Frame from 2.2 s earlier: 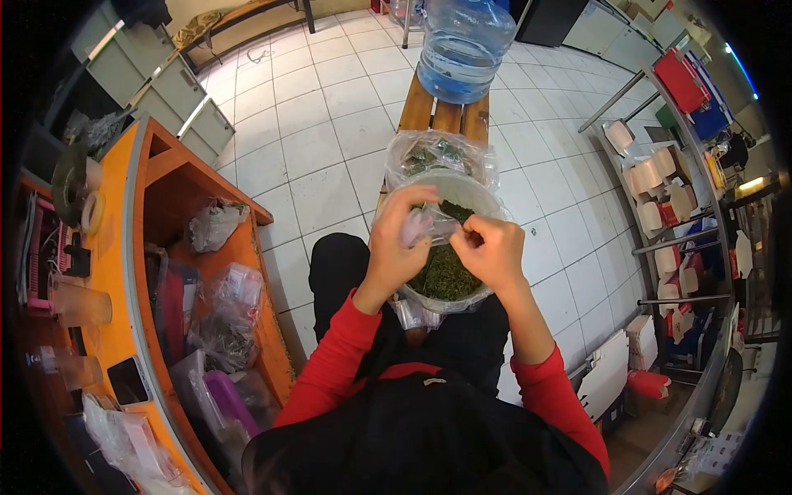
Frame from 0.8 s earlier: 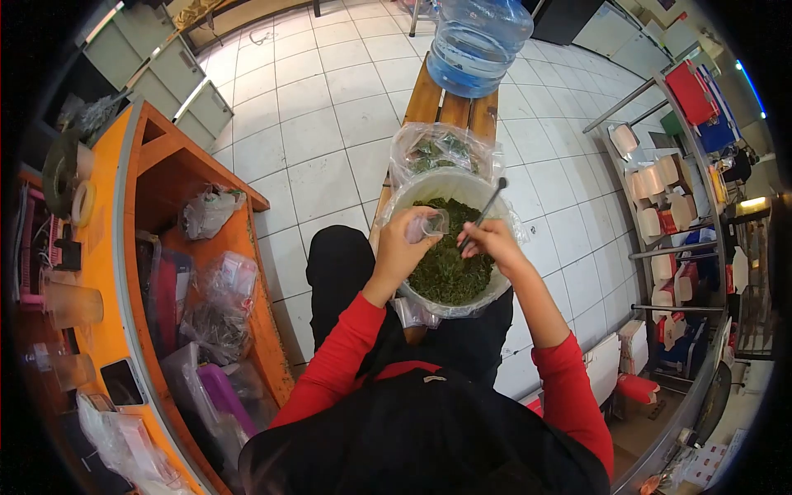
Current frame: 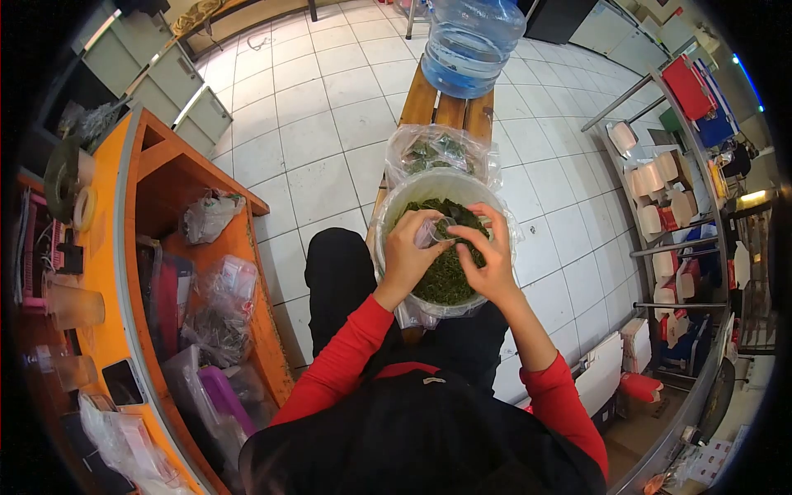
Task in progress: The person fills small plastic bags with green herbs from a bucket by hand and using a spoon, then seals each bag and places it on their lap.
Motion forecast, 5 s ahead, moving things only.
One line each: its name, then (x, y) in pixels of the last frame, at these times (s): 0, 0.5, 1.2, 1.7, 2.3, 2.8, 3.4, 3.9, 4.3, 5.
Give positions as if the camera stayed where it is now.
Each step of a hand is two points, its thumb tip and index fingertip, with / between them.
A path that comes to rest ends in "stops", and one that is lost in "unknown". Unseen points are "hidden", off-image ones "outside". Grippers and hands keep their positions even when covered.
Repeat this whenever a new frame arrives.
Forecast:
long dark spoon: (474, 231) (445, 257) (445, 257) (445, 257) (445, 257) hidden hidden (441, 252) (449, 209) (451, 225)
small clear plastic bag: (443, 230) (447, 227) (443, 239) (473, 176) hidden hidden hidden hidden hidden hidden
small clear plastic bag: hidden hidden hidden hidden (443, 227) (449, 228) (454, 232) (387, 215) (387, 215) (407, 218)
bunch of empty plastic bags: (423, 234) (403, 228) (414, 236) (396, 221) (407, 224) (418, 247) (428, 232) (362, 210) (364, 209) (384, 219)
left hand: (450, 242)/(437, 214) (440, 227)/(436, 216) (439, 227)/(440, 224) (411, 214)/(421, 198) (427, 218)/(412, 221) (443, 246)/(440, 243) (439, 232)/(446, 211) (398, 203)/(379, 179) (395, 204)/(377, 181) (412, 221)/(401, 194)
right hand: (461, 247)/(458, 233) (463, 224)/(466, 217) (445, 235)/(448, 231) (492, 181)/(485, 165) (450, 236)/(452, 237) (447, 250)/(452, 253) (470, 226)/(478, 239) (457, 251)/(442, 245) (446, 218)/(445, 218) (441, 231)/(446, 231)

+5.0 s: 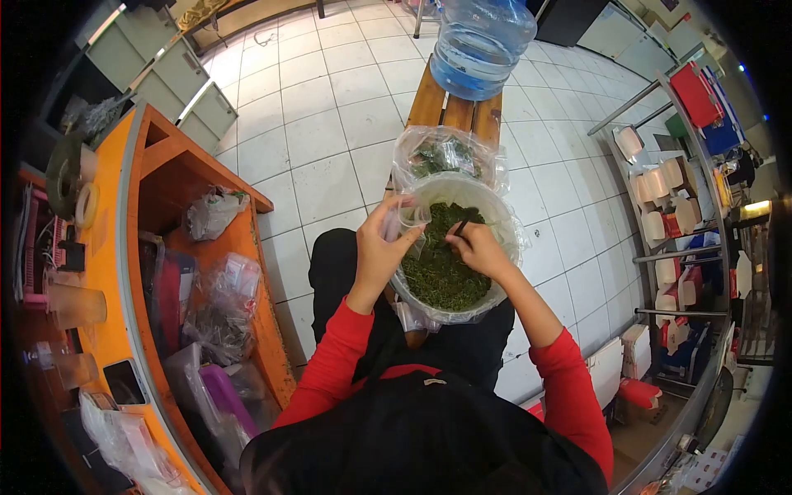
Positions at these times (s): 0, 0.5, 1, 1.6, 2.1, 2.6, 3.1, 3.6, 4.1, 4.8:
long dark spoon: (459, 231) (524, 197) (494, 235) (460, 262) stops
small clear plastic bag: (415, 223) (440, 223) (449, 226) (457, 227) (457, 232) (453, 237) (457, 248) (450, 148) hidden hidden
small clear plastic bag: hidden hidden hidden hidden hidden hidden hidden (429, 227) (460, 222) (456, 241)
bunch of empty plastic bags: (392, 224) (422, 228) (429, 230) (415, 229) (414, 236) (421, 238) (410, 227) (404, 214) (408, 228) (421, 253)
left hand: (420, 227)/(410, 199) (435, 235)/(432, 212) (454, 241)/(439, 217) (448, 230)/(439, 211) (448, 231)/(447, 225) (447, 230)/(445, 226) (441, 219)/(444, 218) (428, 208)/(429, 193) (443, 228)/(434, 216) (447, 263)/(444, 259)
right hand: (448, 236)/(453, 236) (513, 194)/(504, 196) (484, 238)/(478, 215) (471, 230)/(471, 220) (469, 225)/(472, 227) (459, 231)/(465, 230) (470, 223)/(466, 224) (458, 211)/(466, 186) (456, 241)/(458, 242) (447, 269)/(449, 270)

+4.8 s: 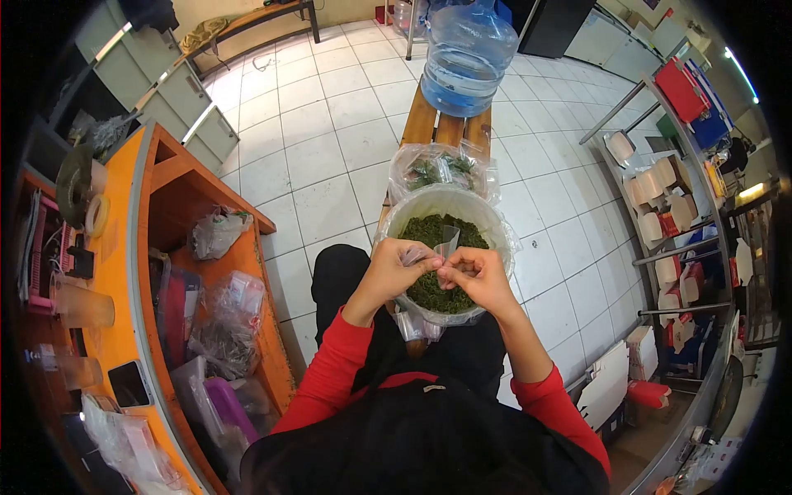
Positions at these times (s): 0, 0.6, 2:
long dark spoon: (449, 259) (449, 259) (455, 212)
small clear plastic bag: (447, 244) (427, 280) (346, 242)
bunch of empty plastic bags: (415, 256) (417, 293) (330, 253)
left hand: (440, 264)/(436, 261) (433, 296)/(422, 292) (364, 238)/(346, 221)
right hand: (440, 271)/(442, 271) (436, 302)/(447, 302) (448, 223)/(443, 220)

